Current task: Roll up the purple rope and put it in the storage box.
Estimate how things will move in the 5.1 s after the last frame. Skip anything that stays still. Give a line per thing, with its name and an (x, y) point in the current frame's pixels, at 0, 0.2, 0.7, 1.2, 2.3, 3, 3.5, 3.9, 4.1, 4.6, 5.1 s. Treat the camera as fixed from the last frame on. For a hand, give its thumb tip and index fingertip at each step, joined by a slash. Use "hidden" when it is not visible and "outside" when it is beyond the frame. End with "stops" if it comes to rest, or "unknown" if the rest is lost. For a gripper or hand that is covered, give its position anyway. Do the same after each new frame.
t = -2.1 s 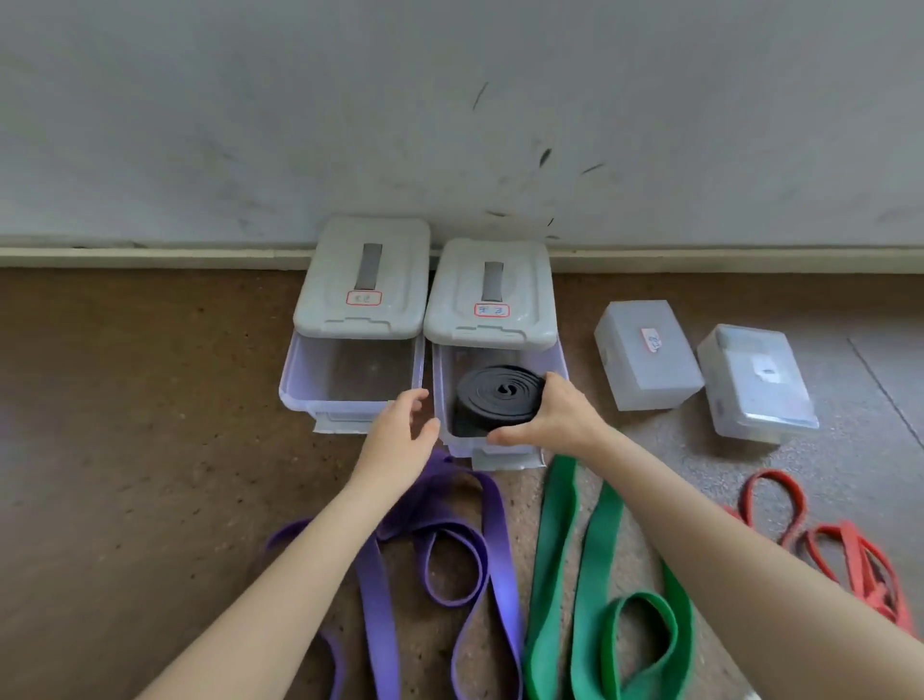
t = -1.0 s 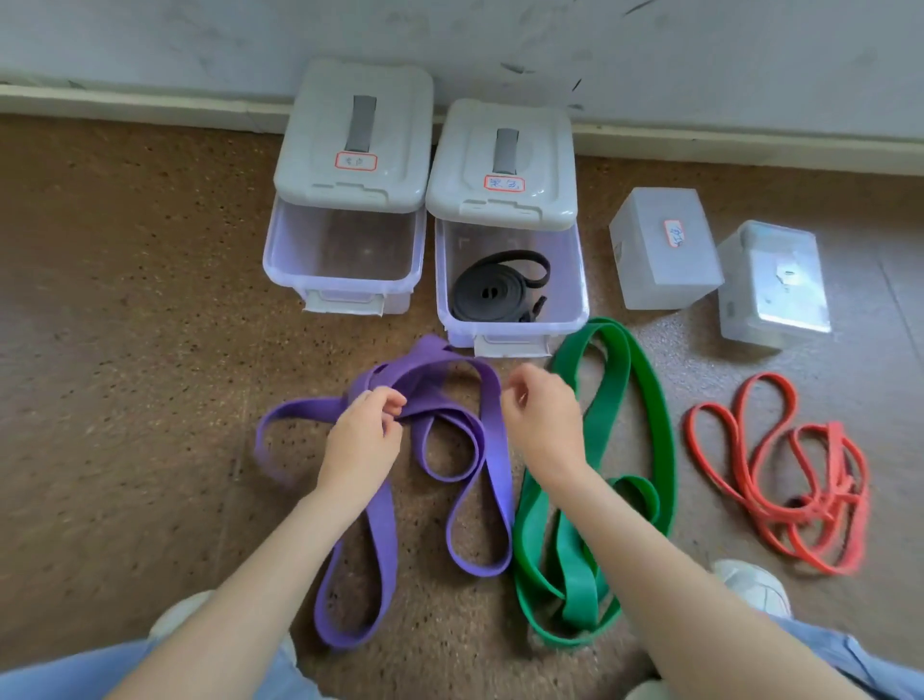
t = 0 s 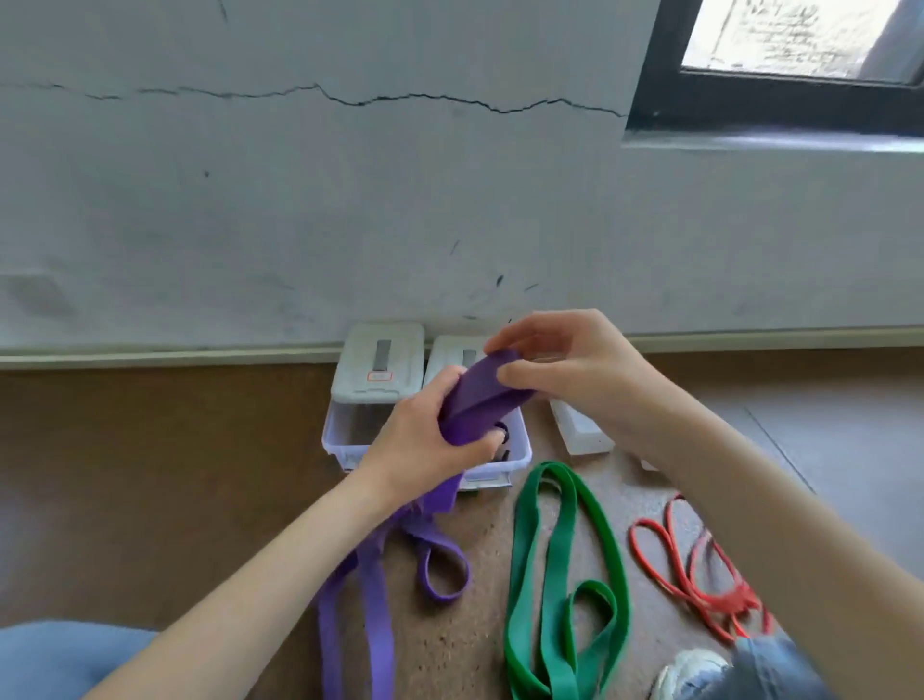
purple resistance band: (462, 426) (468, 407) (556, 423) (549, 457) (500, 477) (479, 406) (461, 356) (490, 397) (478, 385) (482, 347) (469, 350)
left hand: (506, 435)/(482, 402) (521, 385)/(510, 358) (581, 477)/(562, 428) (537, 485)/(525, 451) (489, 500)/(498, 450) (472, 421)/(477, 386) (445, 367)/(449, 330) (482, 422)/(482, 368) (472, 401)/(472, 355) (470, 353)/(471, 317) (452, 347)/(465, 324)
right hand: (501, 374)/(484, 358) (504, 358)/(497, 315) (552, 305)/(547, 311) (519, 469)/(514, 406) (479, 491)/(449, 450) (474, 433)/(492, 392) (495, 396)/(510, 348) (477, 397)/(471, 364) (478, 405)/(483, 348) (477, 395)/(503, 377) (488, 388)/(507, 372)

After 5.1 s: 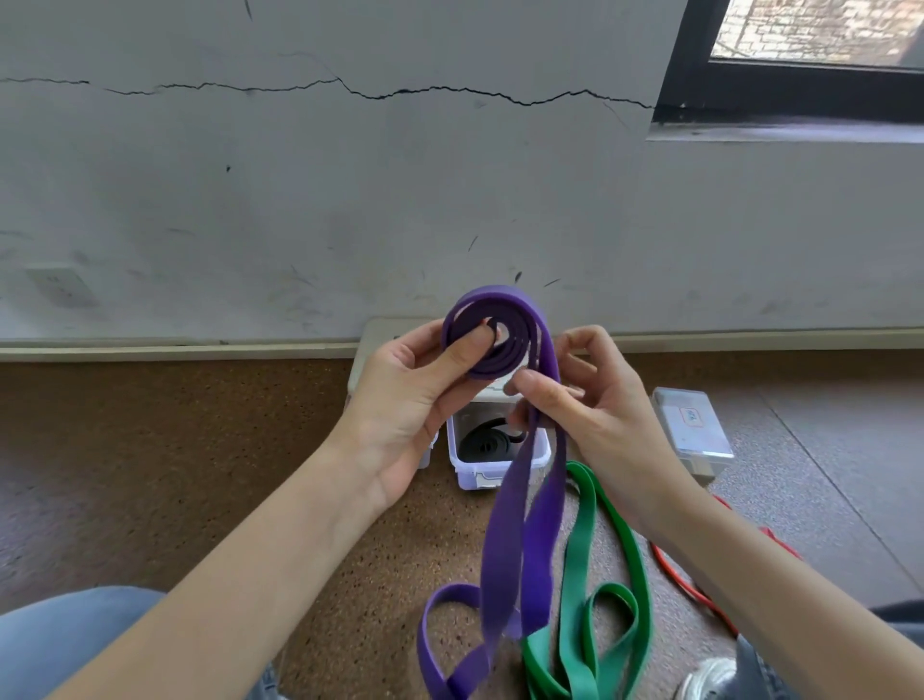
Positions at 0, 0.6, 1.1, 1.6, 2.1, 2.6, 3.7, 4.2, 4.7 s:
purple resistance band: (498, 343) (500, 346) (511, 427) (503, 400) (471, 291) (512, 364) (517, 396) (480, 363) (511, 405)
left hand: (487, 338)/(497, 315) (495, 345)/(500, 325) (523, 433)/(520, 388) (501, 427)/(491, 379) (445, 302)/(463, 280) (516, 405)/(511, 355) (492, 388)/(499, 323) (463, 338)/(463, 317) (500, 420)/(508, 384)
right hand: (522, 381)/(539, 366) (512, 385)/(524, 355) (516, 413)/(499, 381) (521, 420)/(533, 384) (513, 387)/(532, 344) (534, 388)/(558, 352) (542, 373)/(536, 341) (527, 403)/(539, 372) (553, 381)/(559, 351)

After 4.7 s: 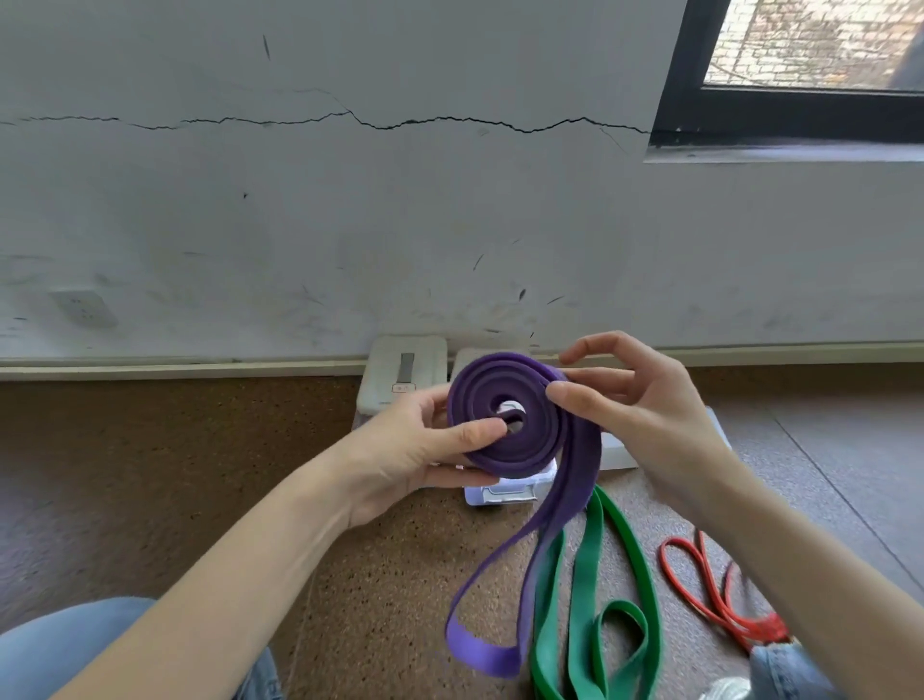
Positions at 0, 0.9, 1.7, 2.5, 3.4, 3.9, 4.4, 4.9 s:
purple resistance band: (513, 416) (489, 467) (499, 439) (504, 456) (479, 439) (508, 465) (496, 462) (447, 439)
left hand: (502, 430)/(510, 396) (522, 436)/(525, 401) (512, 406)/(518, 371) (516, 431)/(521, 382) (484, 374)/(496, 365) (501, 392)/(510, 417) (479, 409)/(483, 402) (428, 416)/(425, 395)
right hand: (551, 392)/(558, 364) (499, 448)/(514, 404) (518, 416)/(514, 365) (511, 420)/(541, 384) (532, 418)/(528, 381) (505, 458)/(509, 395) (512, 443)/(507, 402) (446, 418)/(465, 391)

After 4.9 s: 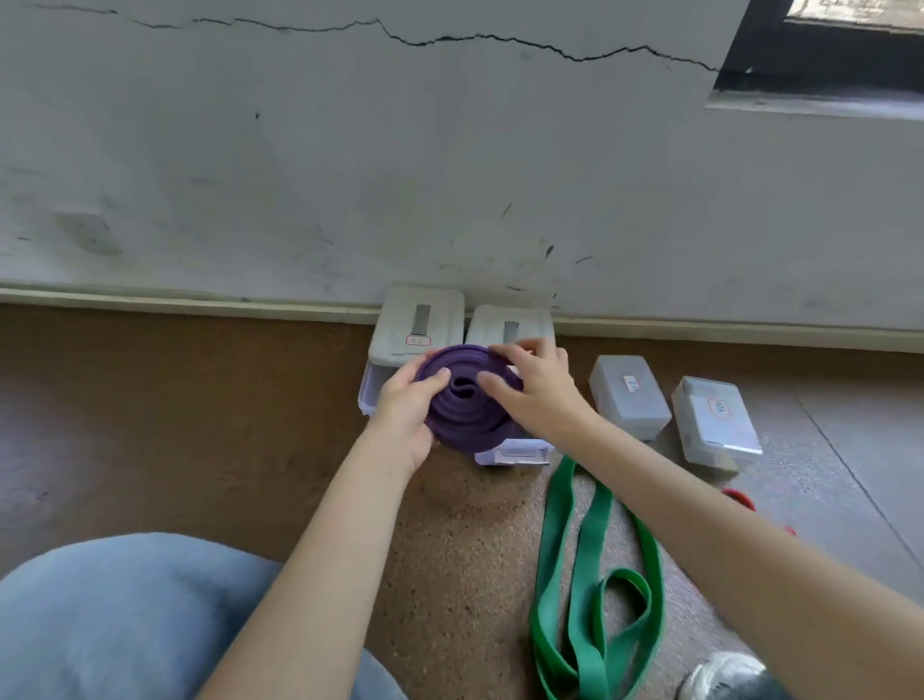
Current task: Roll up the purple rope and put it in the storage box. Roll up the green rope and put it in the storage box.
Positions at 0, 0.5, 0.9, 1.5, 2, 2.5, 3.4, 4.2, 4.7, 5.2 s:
purple resistance band: (471, 397) (412, 387) (401, 395) (400, 410) (413, 409) stops
green resistance band: (595, 582) (595, 582) (595, 582) (595, 582) (595, 582) (583, 576) (514, 494) (541, 455) (535, 480) (523, 417)
left hand: (451, 371)/(449, 348) (360, 388)/(358, 378) (363, 411)/(358, 387) (362, 414)/(353, 394) (492, 516)/(501, 509) (513, 584)/(523, 577) (628, 406)/(612, 379) (594, 476)/(587, 466) (601, 497)/(593, 481) (550, 366)/(543, 353)
right hand: (472, 374)/(492, 346) (400, 417)/(424, 387) (391, 413)/(420, 390) (400, 418)/(423, 400) (567, 560)/(569, 556) (591, 674)/(571, 640) (679, 498)/(628, 408) (673, 391)/(693, 351) (606, 478)/(634, 474) (679, 462)/(694, 357)

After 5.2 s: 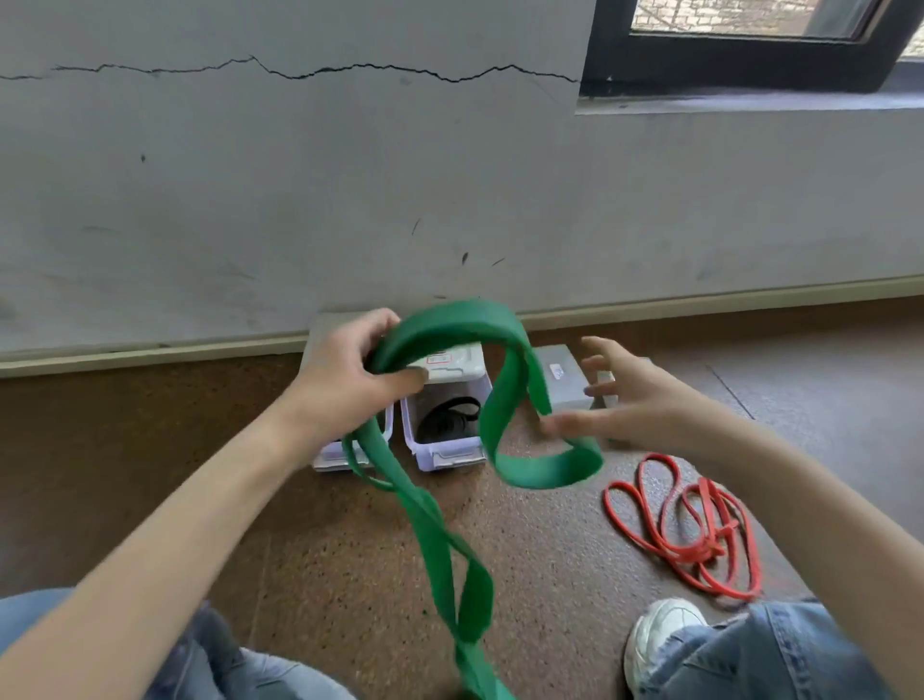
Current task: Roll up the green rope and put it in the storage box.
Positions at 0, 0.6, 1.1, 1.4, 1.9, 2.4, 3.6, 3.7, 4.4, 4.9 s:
green resistance band: (448, 419) (525, 455) (503, 491) (494, 550) (518, 388) (485, 466) (484, 545) (485, 543) (550, 509) (554, 501)
left hand: (426, 369)/(411, 358) (482, 500)/(490, 491) (466, 489)/(461, 483) (512, 496)/(504, 484) (453, 382)/(446, 380) (464, 487)/(465, 486) (480, 474)/(489, 461) (485, 478)/(483, 453) (431, 450)/(414, 430) (494, 457)/(489, 438)
right hand: (536, 435)/(562, 341) (524, 401)/(535, 394) (537, 484)/(536, 450) (510, 530)/(510, 491) (574, 366)/(582, 351) (500, 428)/(514, 419) (480, 517)/(461, 401) (487, 483)/(465, 424) (558, 384)/(553, 372) (565, 359)/(560, 344)

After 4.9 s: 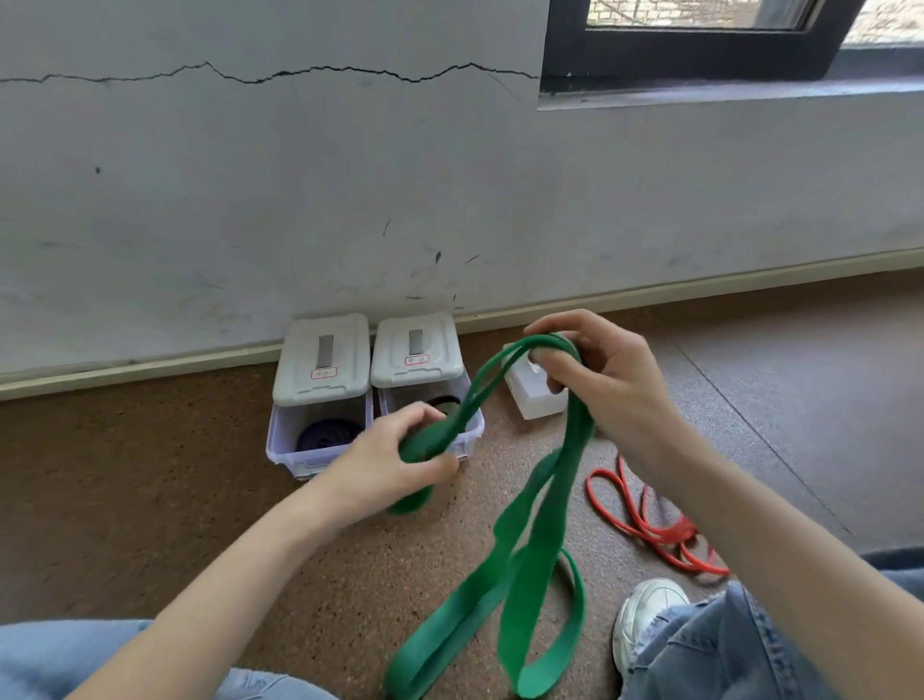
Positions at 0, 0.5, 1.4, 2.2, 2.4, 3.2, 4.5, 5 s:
green resistance band: (527, 491) (477, 518) (494, 494) (489, 461) (484, 448) (466, 416) (467, 423) (457, 400)
left hand: (466, 452)/(459, 433) (454, 391)/(456, 410) (446, 408)/(457, 403) (448, 435)/(463, 404) (455, 408)/(476, 386) (454, 409)/(470, 372) (461, 446)/(464, 400) (462, 424)/(470, 385)
right hand: (527, 351)/(520, 336) (451, 461)/(447, 351) (452, 454)/(454, 391) (468, 443)/(476, 398) (452, 442)/(481, 395) (461, 421)/(479, 375) (469, 437)/(468, 389) (468, 420)/(482, 373)

